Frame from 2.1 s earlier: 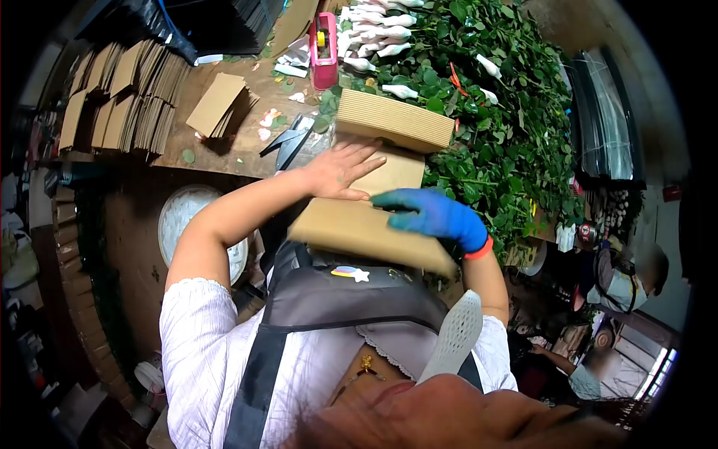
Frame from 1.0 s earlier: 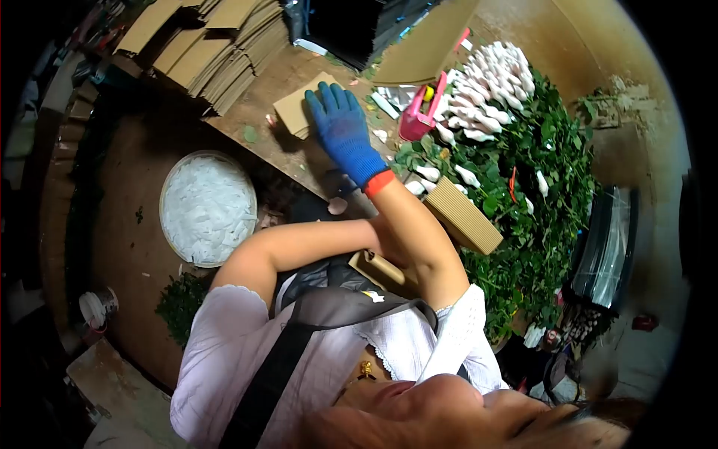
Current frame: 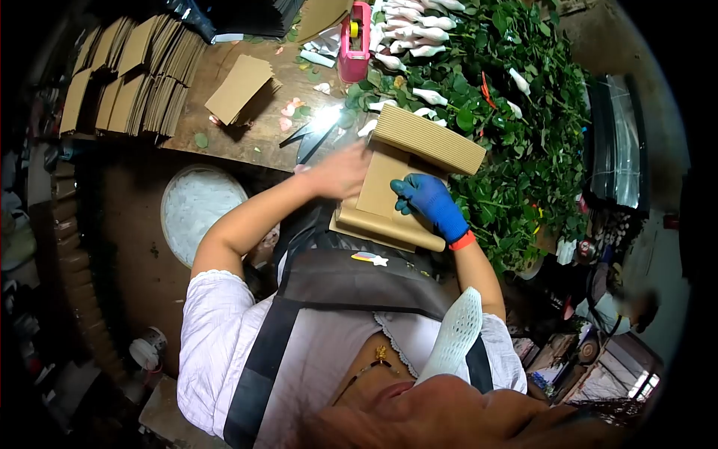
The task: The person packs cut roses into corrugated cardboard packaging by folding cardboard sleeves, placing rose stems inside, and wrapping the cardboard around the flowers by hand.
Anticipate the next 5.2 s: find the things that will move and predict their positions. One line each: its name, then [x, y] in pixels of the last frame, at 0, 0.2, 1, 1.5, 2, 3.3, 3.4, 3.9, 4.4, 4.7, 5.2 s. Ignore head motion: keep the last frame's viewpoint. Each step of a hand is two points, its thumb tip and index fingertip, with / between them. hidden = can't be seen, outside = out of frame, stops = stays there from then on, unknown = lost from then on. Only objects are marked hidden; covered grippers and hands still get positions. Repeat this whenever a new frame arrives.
small cardboard insert: [384, 185] [383, 189] [394, 165] stops
long-stemmed pink rose: hidden hidden [561, 145] [586, 146] [442, 227] [433, 221] stops
long-stemmed pink rose: hidden hidden hidden hidden hidden hidden hidden hidden hidden [501, 145] [456, 204]
rose with white bud net: hidden hidden hidden hidden [470, 123] [470, 123] [470, 123] [523, 91] [521, 134] [527, 134] [527, 134]
left hand: [365, 186]/[380, 167] [356, 170]/[372, 158] [379, 198]/[387, 185] [380, 197]/[386, 184] [374, 214]/[393, 180] [376, 213]/[389, 189] [376, 214]/[390, 189] [381, 199]/[387, 187] [383, 198]/[382, 189] [381, 197]/[381, 190] [374, 196]/[383, 149]
right hand: [394, 184]/[400, 199] [392, 185]/[401, 199] [561, 168]/[568, 161] [581, 187]/[587, 177] [464, 244]/[464, 238] [484, 219]/[483, 209] [509, 169]/[511, 160] [525, 121]/[528, 104] [533, 156]/[538, 139] [502, 163]/[505, 144] [499, 222]/[495, 204]

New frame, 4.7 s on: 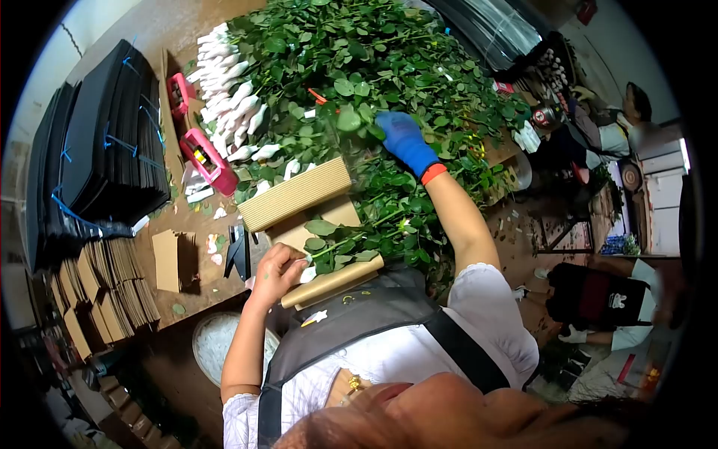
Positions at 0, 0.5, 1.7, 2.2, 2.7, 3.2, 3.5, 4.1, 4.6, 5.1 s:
long-stemmed pink rose: [376, 126] [369, 215] [360, 237] stops
long-stemmed pink rose: hidden hidden [325, 83] [336, 76] [323, 98] [365, 200] [358, 217] stops
long-stemmed pink rose: hidden hidden hidden hidden hidden hidden hidden [383, 108] [390, 93] [440, 86]
left hand: [304, 264]/[300, 260] [304, 265]/[278, 229] [305, 264]/[296, 242] [303, 265]/[295, 242] [296, 253]/[292, 247] [297, 252]/[276, 228] [296, 252]/[285, 231] stops
right hand: [388, 139]/[377, 122] [417, 194]/[395, 186] [330, 22]/[328, 5] [339, 59]/[333, 55] [346, 81]/[294, 62] [387, 204]/[387, 197] [382, 201]/[379, 193] [411, 107]/[412, 103] [418, 93]/[416, 79] [467, 95]/[463, 89]

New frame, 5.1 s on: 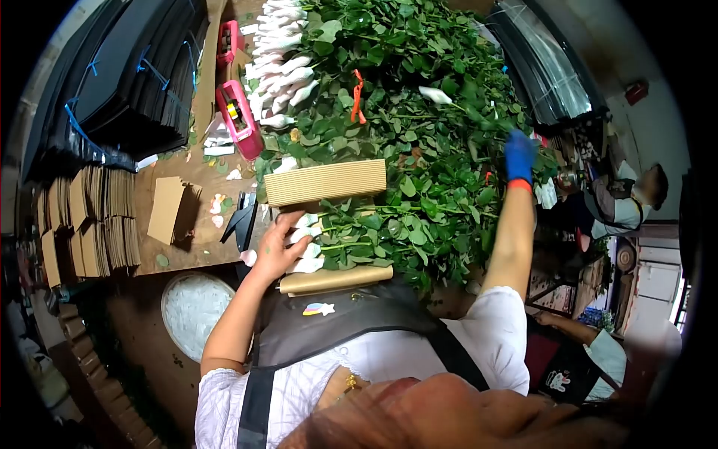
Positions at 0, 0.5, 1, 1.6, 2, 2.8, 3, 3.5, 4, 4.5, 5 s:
long-stemmed pink rose: [368, 241] [368, 241] [368, 241] [368, 241] [368, 241] [368, 241] [368, 241] [368, 241] [368, 241] [368, 241] [353, 237]
long-stemmed pink rose: [488, 121] [355, 208] [321, 211] [325, 210] [322, 207] [323, 213] stops
white mesh bud sleeves: hidden hidden [301, 215] [295, 219] [266, 224] [275, 237] [242, 249] [239, 254] [282, 264] [179, 314] hidden
left hand: [308, 240]/[301, 213] [309, 239]/[298, 216] [310, 237]/[297, 213] [290, 225]/[284, 229] [278, 227]/[269, 230] [277, 231]/[279, 235] [253, 239]/[255, 247] [235, 243]/[239, 251] [297, 261]/[291, 267] [200, 293]/[189, 288] [311, 267]/[284, 224]
right hand: [510, 138]/[507, 131] [400, 212]/[396, 196] [330, 217]/[338, 208] [327, 214]/[341, 211] [325, 219]/[340, 210] [326, 228]/[336, 207] [326, 238]/[332, 211] [332, 246]/[332, 208] [325, 262]/[336, 256] [342, 259]/[340, 258] [320, 263]/[326, 255]

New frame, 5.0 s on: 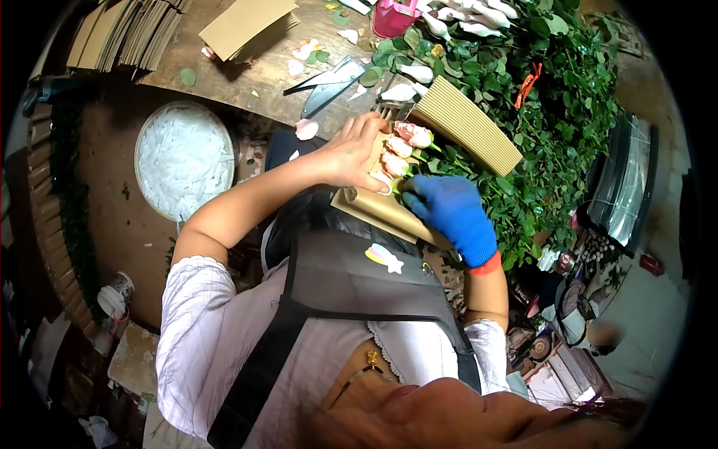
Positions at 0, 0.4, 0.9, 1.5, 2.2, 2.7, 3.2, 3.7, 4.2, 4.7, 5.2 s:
pink rose petal: hidden hidden hidden [392, 172] [355, 140] [319, 128] stops
left hand: [383, 188]/[383, 126] [383, 189]/[384, 127] [384, 186]/[384, 126] [386, 168]/[388, 162] [351, 131]/[349, 128] [385, 178]/[382, 128] [367, 185]/[375, 172] [372, 171]/[369, 167] [388, 175]/[383, 129] [390, 181]/[393, 141] [397, 164]/[391, 148]
right hand: [408, 197]/[415, 192] [406, 182]/[410, 173] [404, 185]/[407, 173] [404, 185]/[409, 175] [402, 185]/[410, 176] [402, 182]/[410, 173] [402, 182]/[411, 173] [402, 184]/[410, 177] [403, 184]/[417, 181] [415, 168]/[420, 161] [422, 161]/[431, 149]

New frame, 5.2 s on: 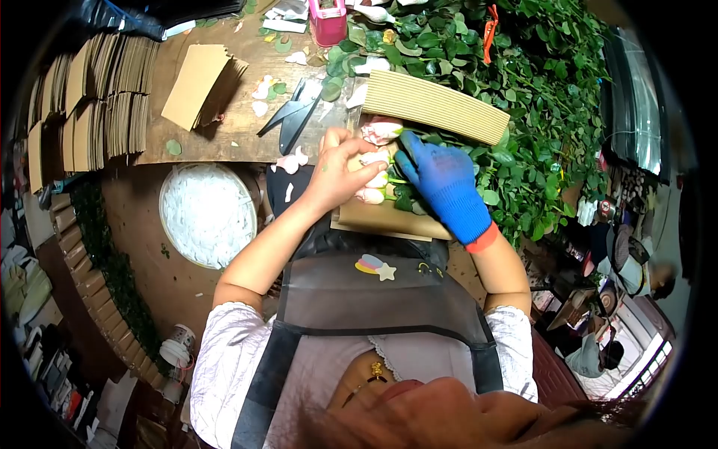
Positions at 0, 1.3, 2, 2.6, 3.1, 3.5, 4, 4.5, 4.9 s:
corrugated cardboard wrapping sheet: [415, 140] [415, 140] [416, 201] [404, 165] [408, 157] [423, 142] [425, 172] [417, 169] [413, 171]
small cardboard insert: [195, 88] [195, 88] [195, 88] [195, 88] [195, 88] [182, 94] [247, 137] [401, 169] [393, 168]
long-stemmed pink rose: [426, 137] [394, 140] hidden hidden hidden hidden hidden hidden hidden
left hand: [379, 169]/[369, 155] [380, 147]/[367, 131] [379, 143]/[363, 132] [361, 154]/[361, 146] [401, 184]/[418, 143] [405, 176]/[422, 141] [408, 187]/[420, 153] [391, 181]/[408, 154] [383, 184]/[389, 177]
right hand: [403, 157]/[408, 141] [400, 149]/[395, 131] [481, 283]/[469, 270] [415, 188]/[424, 162] [403, 201]/[410, 189] [207, 92]/[185, 79] [281, 150]/[265, 129] [412, 178]/[420, 195] [411, 179]/[420, 182]

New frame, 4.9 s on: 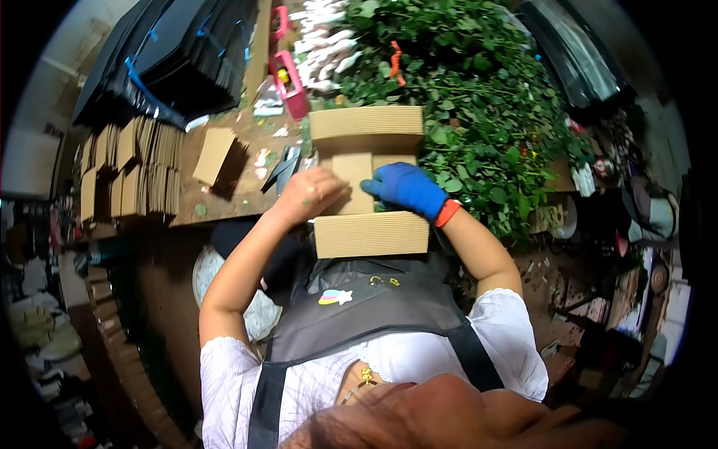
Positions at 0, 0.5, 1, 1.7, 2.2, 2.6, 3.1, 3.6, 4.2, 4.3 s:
corrugated cardboard wrapping sheet: [370, 182] [369, 167] stops
rose with white bud net: hidden hidden hidden [392, 24] [391, 68] [385, 103] [376, 93] stops
orange strap: [396, 63] [396, 63] [396, 63] [396, 63] [396, 63] [396, 63] [408, 74] [540, 112] hidden hidden
right hand: [366, 186]/[383, 192] [367, 227]/[365, 211] [431, 90]/[429, 82] [428, 35]/[422, 23] [432, 58]/[430, 45] [422, 104]/[421, 94] [402, 62]/[415, 67] [588, 187]/[582, 177] [444, 30]/[441, 24] [433, 29]/[431, 25]

